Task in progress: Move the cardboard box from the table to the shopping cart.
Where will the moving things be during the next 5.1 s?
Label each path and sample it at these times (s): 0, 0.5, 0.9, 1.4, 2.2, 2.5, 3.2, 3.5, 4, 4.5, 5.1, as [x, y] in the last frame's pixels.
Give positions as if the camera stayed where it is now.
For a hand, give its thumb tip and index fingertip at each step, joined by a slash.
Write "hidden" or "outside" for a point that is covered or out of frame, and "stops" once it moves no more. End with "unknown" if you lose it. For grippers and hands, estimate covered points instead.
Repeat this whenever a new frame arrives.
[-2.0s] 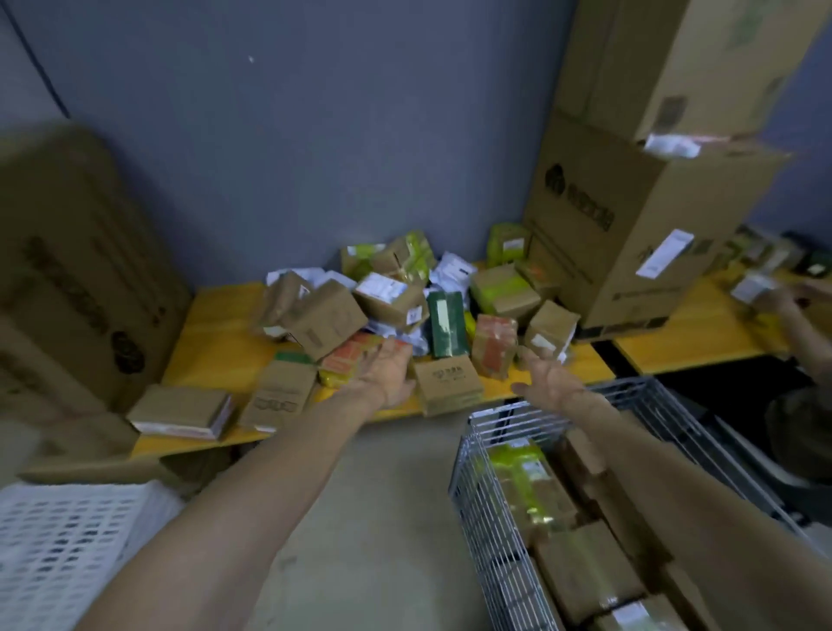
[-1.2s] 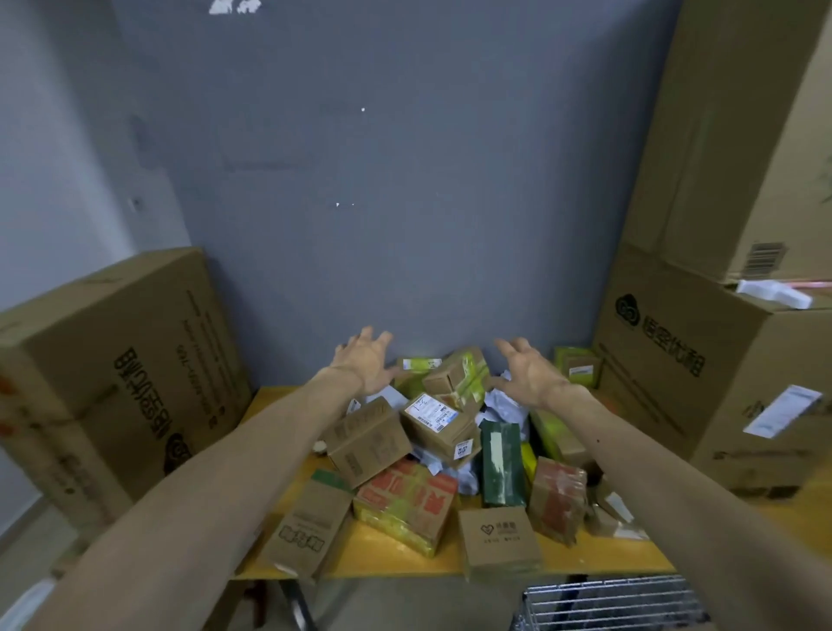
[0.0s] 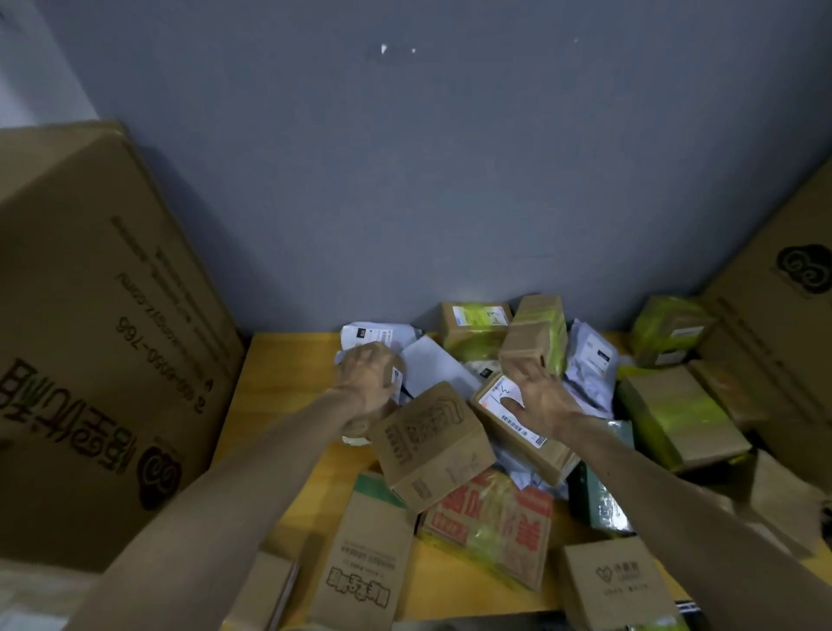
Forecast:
worn brown taped cardboard box: [368, 394] [368, 383] [372, 384] [373, 383] [355, 341] [383, 331] [547, 485] [737, 603] outside outside outside
small cardboard box with white shipping label: [524, 427] [517, 423] [520, 426] [518, 419] [529, 392] [569, 391] outside outside outside outside outside
left hand: [393, 382]/[390, 349] [379, 387]/[364, 366] [385, 392]/[361, 367] [388, 390]/[365, 364] [392, 349]/[359, 311] [423, 341]/[387, 294] [586, 519]/[556, 429] outside/[745, 540] outside outside outside
right hand: [504, 399]/[504, 358] [485, 402]/[493, 376] [493, 434]/[491, 391] [497, 428]/[492, 398] [512, 395]/[508, 356] [548, 395]/[547, 350] outside/[800, 587] outside outside outside outside

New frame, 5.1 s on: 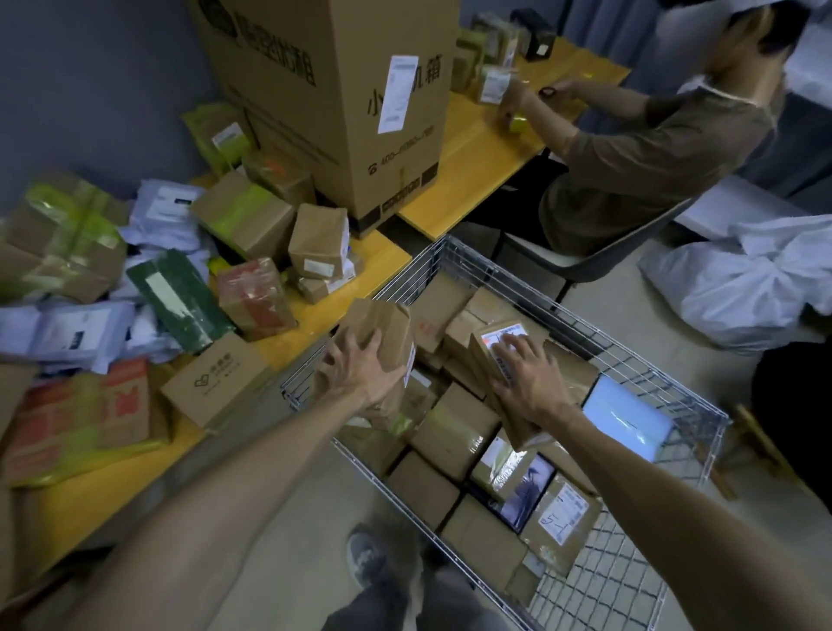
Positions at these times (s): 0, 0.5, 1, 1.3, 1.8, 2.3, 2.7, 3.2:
worn brown taped cardboard box: [370, 358] [368, 385] [363, 397] [365, 399] [365, 400] [379, 397] [422, 398] [460, 442]
small cardboard box with white shipping label: [515, 381] [454, 372] [424, 372] [413, 363] [408, 363] [401, 359] stops
left hand: [406, 365]/[378, 326] [399, 376]/[364, 356] [393, 388]/[351, 377] [397, 388]/[354, 380] [398, 391]/[353, 378] [411, 390]/[367, 372] [454, 400]/[412, 374] [495, 454]/[446, 413]
right hand: [489, 379]/[495, 342] [441, 377]/[436, 352] [412, 375]/[406, 355] [402, 374]/[396, 354] [394, 369]/[390, 356] [446, 370]/[446, 369] [484, 378]/[486, 367] [498, 451]/[498, 441]

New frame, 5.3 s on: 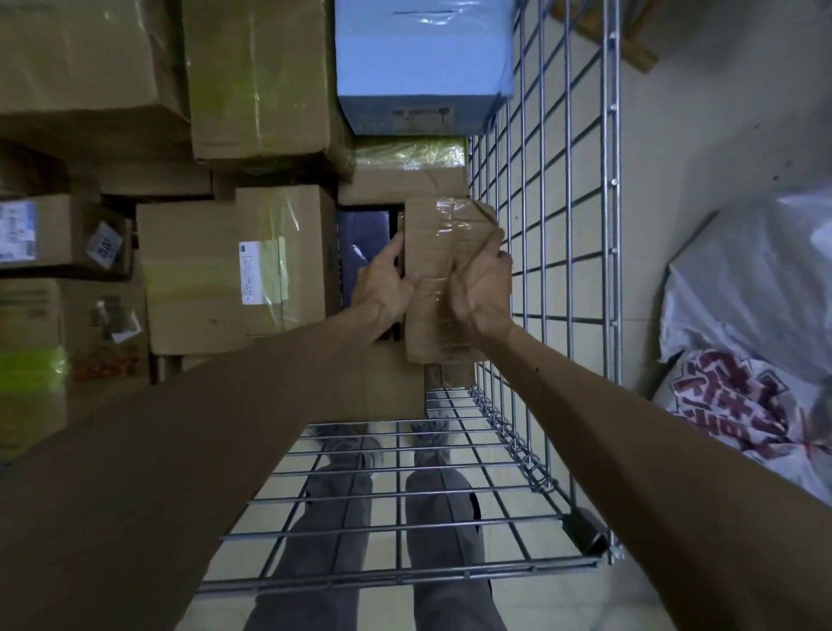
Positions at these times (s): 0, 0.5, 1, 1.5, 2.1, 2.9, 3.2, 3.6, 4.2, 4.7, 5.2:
left hand: [422, 272]/[400, 230] [415, 276]/[399, 229] [392, 298]/[367, 243] outside unknown

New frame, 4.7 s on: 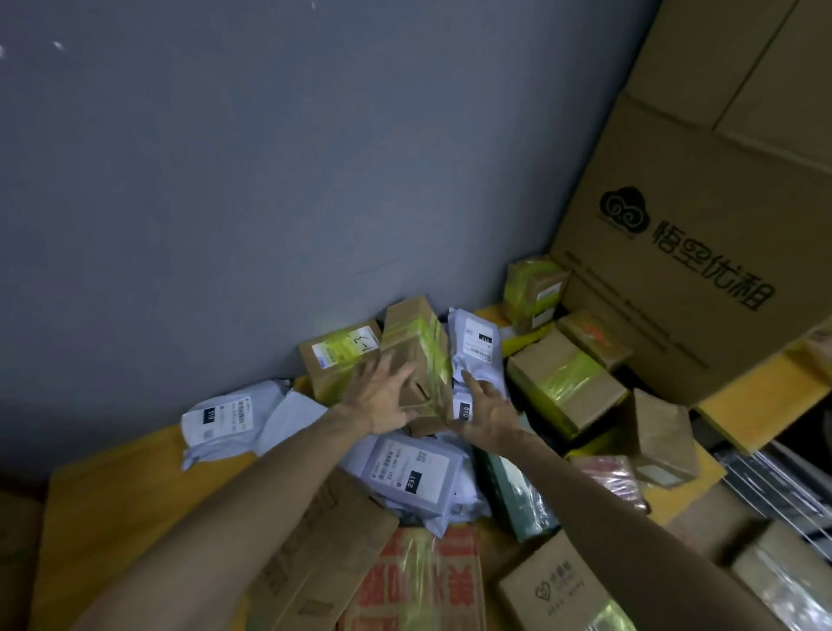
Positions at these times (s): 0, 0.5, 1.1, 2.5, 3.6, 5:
cardboard box with crossed yellow tape: [417, 354] [415, 357] [418, 353] [436, 312] outside outside
left hand: [419, 410]/[414, 357] [409, 405]/[412, 363] [393, 410]/[396, 346] [420, 405]/[404, 313] outside outside
right hand: [445, 421]/[467, 374] [413, 424]/[447, 376] [420, 415]/[446, 357] [463, 402]/[475, 331] outside outside

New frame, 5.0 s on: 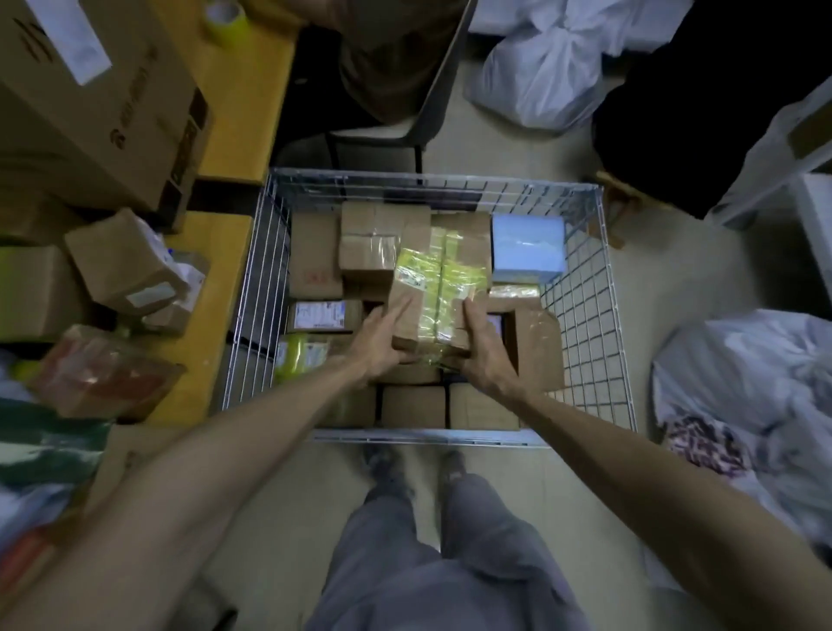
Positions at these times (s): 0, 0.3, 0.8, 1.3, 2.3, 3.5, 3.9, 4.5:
cardboard box with crossed yellow tape: [438, 294] [414, 321] [404, 331] [407, 336] [399, 352] [399, 352] hidden hidden
left hand: [418, 360]/[408, 292] [403, 376]/[389, 328] [389, 384]/[381, 342] [382, 395]/[393, 349] [331, 330]/[308, 290] outside unknown
right hand: [445, 363]/[459, 304] [430, 341]/[426, 331] unknown

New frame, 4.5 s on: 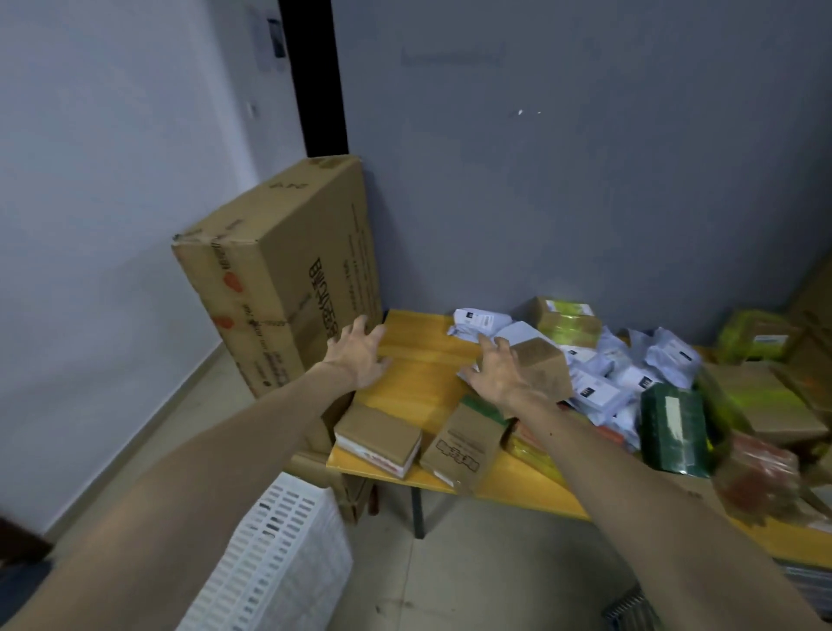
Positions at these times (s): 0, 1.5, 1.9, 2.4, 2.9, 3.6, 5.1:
flat cardboard box with white sides: [378, 438] [385, 425] [372, 418] [370, 419] [361, 407] [381, 357] outside
flat cardboard box with green stripe: [465, 442] [468, 436] [456, 432] [449, 432] [437, 415] [476, 367] outside
left hand: [390, 357]/[381, 326] [411, 415]/[396, 394] [396, 416]/[385, 388] [396, 430]/[386, 392] [387, 408]/[376, 376] [409, 363]/[399, 324] outside
right hand: [461, 366]/[481, 334] [431, 425]/[465, 409] [422, 438]/[440, 406] [418, 438]/[436, 405] [411, 421]/[425, 392] [444, 378]/[465, 343] outside

